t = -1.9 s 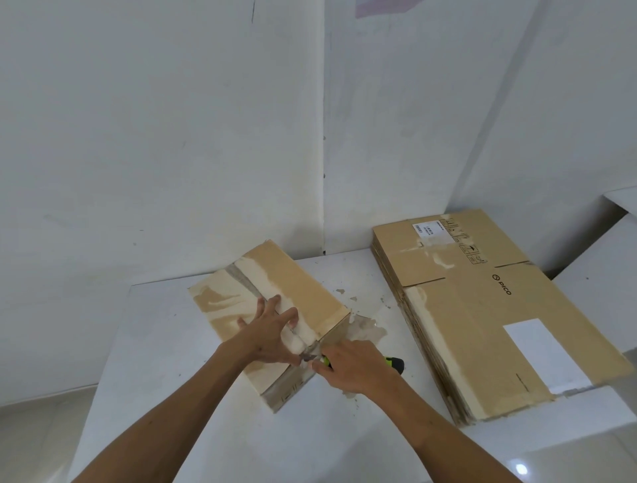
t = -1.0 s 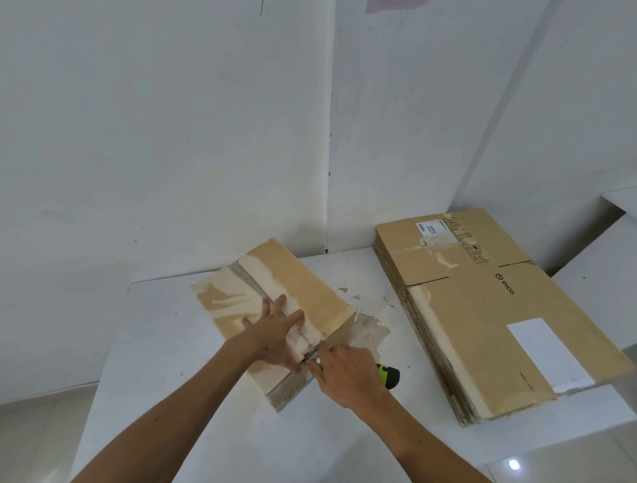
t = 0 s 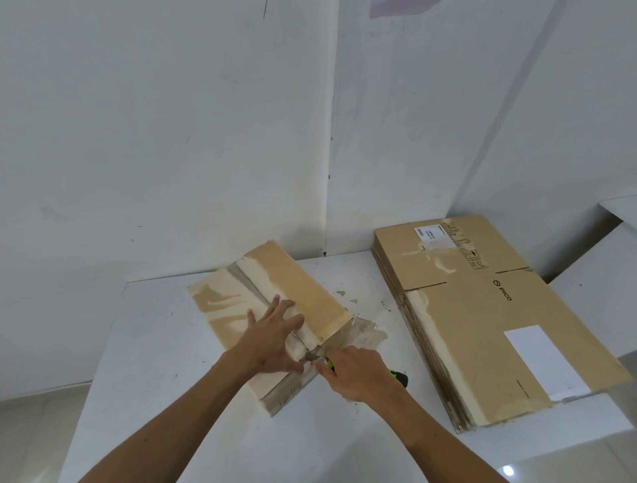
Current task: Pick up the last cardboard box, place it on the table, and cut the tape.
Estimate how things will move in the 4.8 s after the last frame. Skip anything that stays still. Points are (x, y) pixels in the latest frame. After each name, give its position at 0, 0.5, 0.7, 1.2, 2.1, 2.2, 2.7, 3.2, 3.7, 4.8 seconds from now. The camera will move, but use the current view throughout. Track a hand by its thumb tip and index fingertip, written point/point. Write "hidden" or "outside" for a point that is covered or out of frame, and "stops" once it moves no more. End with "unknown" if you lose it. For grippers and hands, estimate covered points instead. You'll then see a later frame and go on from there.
brown cardboard box: (271, 318) (267, 318) (268, 318) (267, 317) (268, 318) (267, 318) (267, 318) (268, 318) (268, 317) (261, 365)
green and black utility knife: (362, 369) (363, 369) (363, 370) (362, 368) (339, 367) (339, 367) (365, 366) (366, 359) (355, 345) (334, 314)
left hand: (304, 371)/(298, 334) (307, 371)/(297, 350) (309, 369)/(298, 349) (302, 332)/(302, 347) (307, 333)/(300, 348) (307, 333)/(302, 348) (307, 334)/(300, 346) (305, 332)/(299, 346) (299, 327)/(300, 337) (240, 389)/(229, 370)
right hand: (318, 359)/(334, 359) (321, 358)/(338, 359) (321, 358)/(338, 360) (318, 357)/(334, 356) (311, 351)/(324, 360) (313, 353)/(326, 360) (317, 350)/(332, 348) (321, 342)/(338, 341) (324, 340)/(347, 338) (314, 323)/(332, 296)

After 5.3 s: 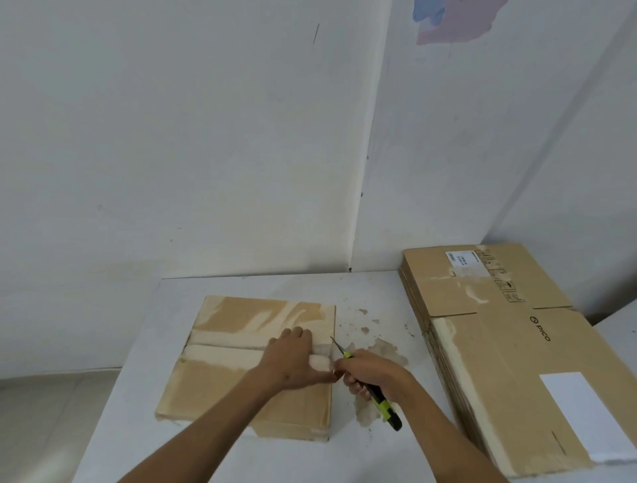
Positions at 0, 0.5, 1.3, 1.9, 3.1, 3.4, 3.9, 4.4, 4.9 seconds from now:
brown cardboard box: (254, 364) (253, 365) (254, 364) (255, 364) (251, 365) (250, 362) (249, 362) (249, 364) (246, 380)
green and black utility knife: (371, 388) (384, 389) (369, 364) (377, 393) (363, 369) (375, 378) (377, 371) (376, 369) (376, 375)
left hand: (338, 376)/(309, 348) (330, 386)/(318, 355) (325, 379)/(319, 357) (328, 353)/(311, 364) (312, 356)/(322, 316) (309, 347)/(313, 331) (320, 354)/(309, 343) (318, 374)/(305, 330) (299, 359)/(298, 321)
right hand: (332, 368)/(338, 376) (354, 361)/(359, 367) (333, 358)/(346, 361) (340, 369)/(356, 386) (334, 363)/(350, 366) (352, 360)/(359, 376) (340, 366)/(356, 380) (338, 358)/(347, 356) (337, 361)/(348, 359)

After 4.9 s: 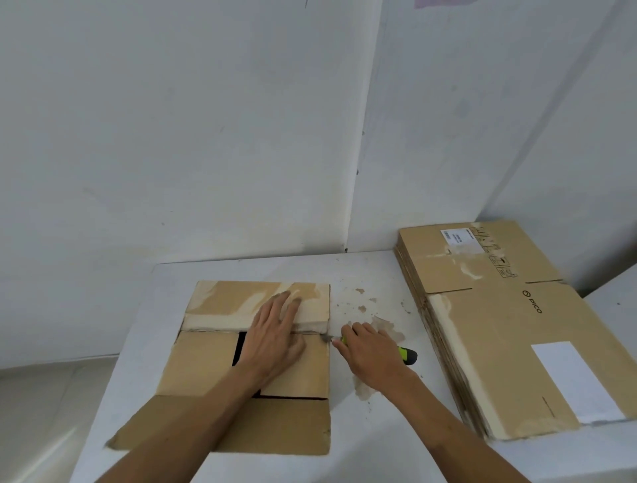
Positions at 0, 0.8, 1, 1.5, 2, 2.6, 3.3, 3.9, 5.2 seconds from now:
brown cardboard box: (247, 359) (250, 349) (251, 348) (251, 346) (251, 346) (253, 347) (254, 346) (255, 348) (255, 358)
green and black utility knife: (374, 350) (375, 342) (373, 336) (373, 328) (373, 316) (368, 308) (367, 311) (370, 306) (371, 351)
left hand: (299, 337)/(297, 301) (305, 318)/(300, 329) (305, 314)/(300, 326) (304, 311)/(300, 323) (302, 310)/(298, 323) (304, 315)/(298, 326) (310, 333)/(311, 275) (310, 329)/(307, 279) (262, 332)/(251, 279)
right hand: (336, 338)/(347, 336) (334, 337)/(346, 335) (332, 336)/(345, 332) (336, 326)/(347, 327) (339, 322)/(350, 322) (334, 320)/(343, 317) (334, 322)/(342, 322) (350, 305)/(360, 319) (358, 316)/(359, 325)

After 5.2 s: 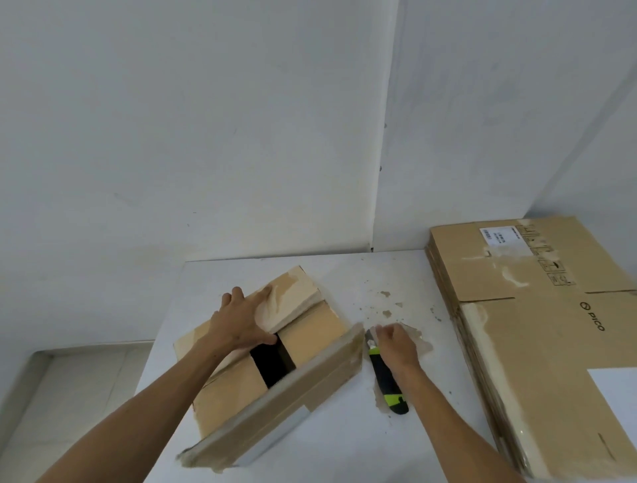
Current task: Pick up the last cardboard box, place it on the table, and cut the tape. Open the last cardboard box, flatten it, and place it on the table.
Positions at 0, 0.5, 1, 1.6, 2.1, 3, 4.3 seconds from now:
brown cardboard box: (269, 367) (285, 347) (280, 348) (284, 354) (285, 348) (243, 312) (219, 297)
green and black utility knife: (385, 374) (355, 411) stops
left hand: (276, 340)/(267, 284) (261, 295)/(252, 299) (213, 324)/(220, 290) (259, 359)/(221, 373) (245, 412)/(244, 376) (235, 275)/(234, 262) (155, 279)/(138, 280)
right hand: (378, 326)/(380, 335) (340, 303)/(350, 278) (381, 311)/(398, 278) (313, 331)/(315, 284) (315, 243)/(316, 248) (226, 210)/(232, 234) (256, 285)/(276, 286)

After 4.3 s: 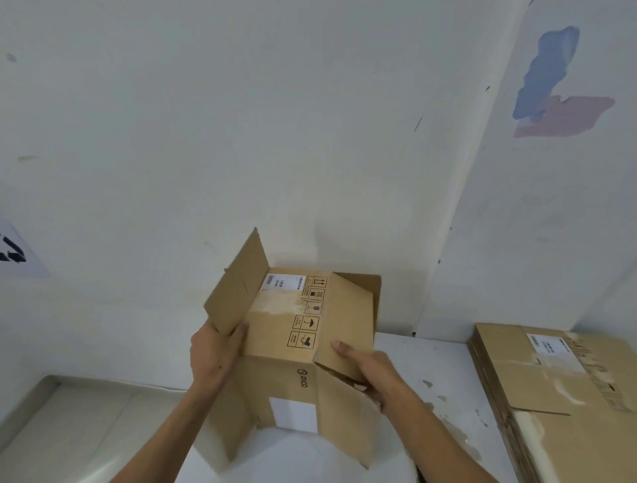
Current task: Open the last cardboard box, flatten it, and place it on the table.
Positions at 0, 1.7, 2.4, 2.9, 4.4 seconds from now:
brown cardboard box: (294, 351) (298, 350) (303, 328) (314, 320) (270, 287)
left hand: (244, 322)/(226, 320) (319, 335)/(319, 318) (363, 377)/(337, 307) (323, 292)/(267, 251) (273, 204)/(261, 214)
right hand: (332, 345)/(342, 351) (339, 373)/(332, 380) (364, 277)/(363, 268) (379, 271)/(372, 254) (361, 321)/(367, 327)

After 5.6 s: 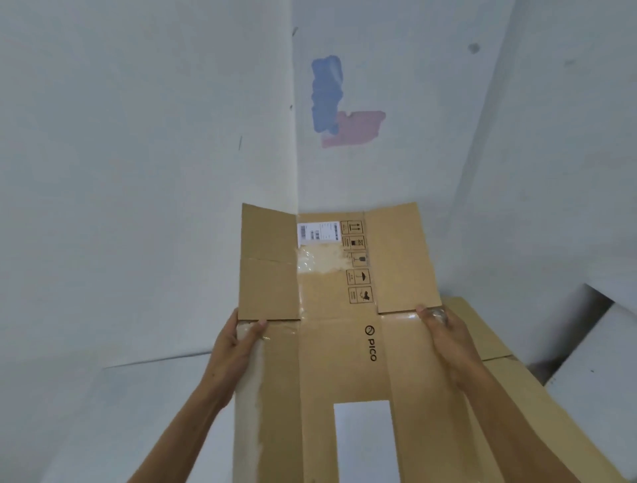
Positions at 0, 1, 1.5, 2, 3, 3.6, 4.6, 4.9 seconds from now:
brown cardboard box: (343, 359) (460, 379) (452, 386) (454, 379) (470, 398) stops
left hand: (266, 321)/(265, 307) (401, 367)/(393, 367) (391, 380)/(375, 392) (393, 371)/(365, 368) (458, 385)/(417, 360) (456, 385)/(421, 363) (484, 454)/(456, 415) (483, 455)/(456, 417)
right hand: (420, 305)/(416, 313) (515, 361)/(515, 354) (508, 369)/(508, 362) (504, 361)/(513, 363) (485, 372)/(483, 349) (490, 380)/(489, 356) (516, 423)/(507, 393) (518, 427)/(509, 395)

